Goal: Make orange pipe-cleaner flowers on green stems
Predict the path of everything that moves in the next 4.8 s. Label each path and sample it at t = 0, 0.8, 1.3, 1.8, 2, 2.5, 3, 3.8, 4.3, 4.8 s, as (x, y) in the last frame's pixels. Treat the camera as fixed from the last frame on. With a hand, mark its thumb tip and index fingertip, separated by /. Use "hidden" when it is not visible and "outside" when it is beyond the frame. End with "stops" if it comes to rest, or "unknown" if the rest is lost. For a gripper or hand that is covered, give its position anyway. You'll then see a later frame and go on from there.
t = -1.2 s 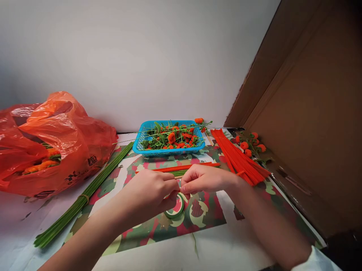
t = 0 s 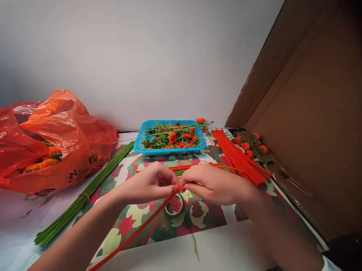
long orange pipe cleaner: (180, 187) (175, 167) (180, 168) (182, 169) (182, 168) (182, 168) (180, 167) stops
left hand: (176, 190)/(174, 198) (175, 168)/(172, 174) (175, 172)/(173, 180) (182, 170)/(186, 176) (183, 170)/(186, 177) (182, 173)/(183, 178) (178, 170)/(178, 179) (179, 171)/(180, 181) (181, 165)/(180, 173) (186, 168)/(181, 175)
right hand: (187, 185)/(199, 194) (194, 157)/(192, 158) (180, 164)/(179, 168) (184, 163)/(183, 168) (184, 163)/(184, 169) (183, 166)/(182, 169) (182, 165)/(180, 168) (181, 165)/(180, 167) (183, 158)/(178, 162) (179, 161)/(181, 166)

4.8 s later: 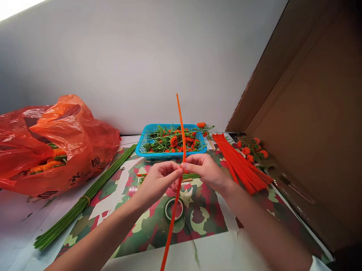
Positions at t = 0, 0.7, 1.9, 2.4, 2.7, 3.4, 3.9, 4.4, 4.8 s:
long orange pipe cleaner: (182, 169) (183, 170) (181, 172) (182, 171) (181, 171) (181, 172) (182, 166) (183, 168) (197, 159)
left hand: (188, 172)/(182, 179) (186, 173)/(181, 181) (183, 174)/(181, 184) (186, 175)/(182, 184) (184, 174)/(182, 185) (184, 175)/(181, 180) (185, 169)/(181, 177) (190, 175)/(187, 184) (200, 189)/(202, 194)
right hand: (180, 165)/(183, 170) (181, 167)/(182, 173) (179, 170)/(181, 173) (178, 172)/(181, 173) (178, 169)/(181, 173) (180, 169)/(181, 173) (185, 161)/(181, 168) (183, 165)/(183, 170) (206, 141)/(207, 142)

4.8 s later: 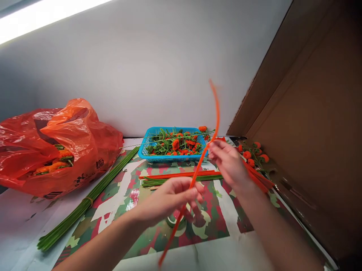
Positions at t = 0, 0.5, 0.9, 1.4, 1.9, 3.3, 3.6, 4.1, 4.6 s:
long orange pipe cleaner: (200, 162) (216, 144) (229, 173) (234, 178) (230, 190) (239, 191) (253, 189) (252, 187) (234, 180)
thin wooden stick: hidden (178, 185) (178, 185) (179, 185) (184, 157) (183, 147) (195, 169) (200, 198) (198, 166)
left hand: (203, 191)/(204, 196) (171, 162)/(164, 173) (176, 169)/(176, 174) (166, 189)/(166, 193) (174, 172)/(173, 169) (176, 160)/(172, 166) (180, 176)/(174, 177) (184, 192)/(179, 194) (183, 171)/(179, 175)
right hand: (208, 144)/(210, 145) (268, 133)/(269, 135) (192, 168)/(183, 161) (198, 157)/(193, 161) (183, 170)/(186, 182) (185, 171)/(189, 179) (189, 174)/(192, 181) (193, 180)/(194, 189) (187, 174)/(189, 185)

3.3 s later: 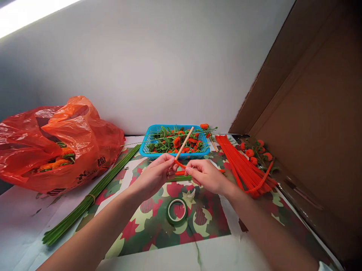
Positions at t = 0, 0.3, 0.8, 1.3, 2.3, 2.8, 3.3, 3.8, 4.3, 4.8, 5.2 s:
long orange pipe cleaner: (240, 190) (256, 188) (254, 186) (236, 179) (243, 178) (237, 178) (237, 178) (240, 177) (244, 176) (241, 176) (239, 175)
thin wooden stick: (183, 145) (196, 168) (201, 196) (199, 165) (204, 191) (185, 172) (193, 159) (194, 151) (207, 191) (193, 181) (189, 177)
left hand: (177, 159)/(173, 165) (181, 174)/(175, 175) (185, 190)/(180, 192) (184, 169)/(180, 173) (188, 186)/(179, 189) (178, 174)/(175, 180) (181, 168)/(176, 178) (182, 161)/(174, 172) (189, 187)/(178, 194) (183, 179)/(172, 186) (183, 177)/(172, 185)
right hand: (186, 169)/(189, 177) (190, 172)/(193, 180) (194, 179)/(194, 187) (188, 172)/(190, 184) (188, 185)/(190, 189) (186, 171)/(185, 176) (186, 169)/(182, 169) (184, 166)/(183, 167) (189, 190)/(190, 189) (187, 177)/(185, 180) (185, 172)/(185, 176)

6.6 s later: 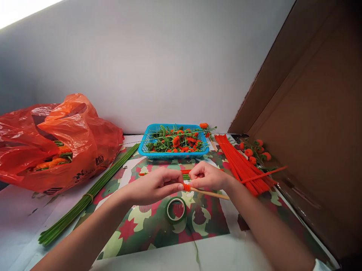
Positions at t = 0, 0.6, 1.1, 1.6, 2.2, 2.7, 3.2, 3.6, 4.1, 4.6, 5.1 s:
long orange pipe cleaner: (242, 181) (237, 175) (234, 164) (235, 163) (234, 169) (238, 170) (233, 165) (233, 168) (232, 167) (242, 177) (228, 166)
thin wooden stick: (205, 193) (191, 173) (193, 163) (196, 163) (201, 157) (203, 189) (193, 169) (195, 158) (196, 156) (200, 191) (192, 162)
left hand: (186, 186)/(177, 195) (178, 175)/(169, 182) (182, 165)/(177, 177) (186, 169)/(181, 181) (182, 165)/(176, 178) (186, 187)/(179, 198) (187, 170)/(176, 183) (186, 166)/(177, 179) (183, 165)/(179, 178) (185, 187)/(176, 201) (179, 167)/(171, 180)
right hand: (189, 187)/(203, 186) (186, 174)/(196, 181) (184, 169)/(194, 177) (189, 169)/(199, 180) (193, 168)/(204, 180) (190, 186)/(205, 186) (189, 164)/(196, 172) (190, 166)/(196, 176) (195, 169)/(198, 179) (192, 188)/(204, 191) (187, 166)/(193, 174)

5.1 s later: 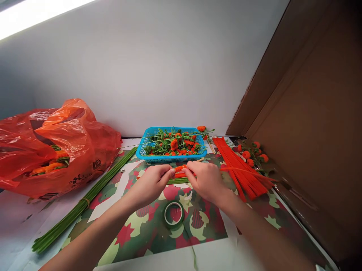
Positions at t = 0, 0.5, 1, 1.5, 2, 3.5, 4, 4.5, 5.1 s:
long orange pipe cleaner: (225, 169) (221, 174) (229, 172) (225, 166) (224, 175) (189, 158) (189, 183) (185, 162) (187, 168)
thin wooden stick: (189, 165) (193, 164) (190, 188) (187, 173) (187, 154) (187, 152) (195, 183) (189, 160) (193, 166)
left hand: (177, 170)/(169, 183) (175, 169)/(166, 182) (176, 185)/(166, 198) (175, 173)/(164, 185) (173, 162)/(168, 177) (172, 161)/(172, 173) (178, 182)/(168, 196) (175, 166)/(169, 180) (175, 170)/(165, 183)
right hand: (185, 168)/(191, 177) (188, 168)/(195, 180) (187, 184)/(204, 187) (186, 168)/(187, 171) (189, 161)/(185, 164) (190, 159)/(190, 166) (191, 179)/(195, 180) (190, 161)/(191, 167) (190, 172)/(191, 173)

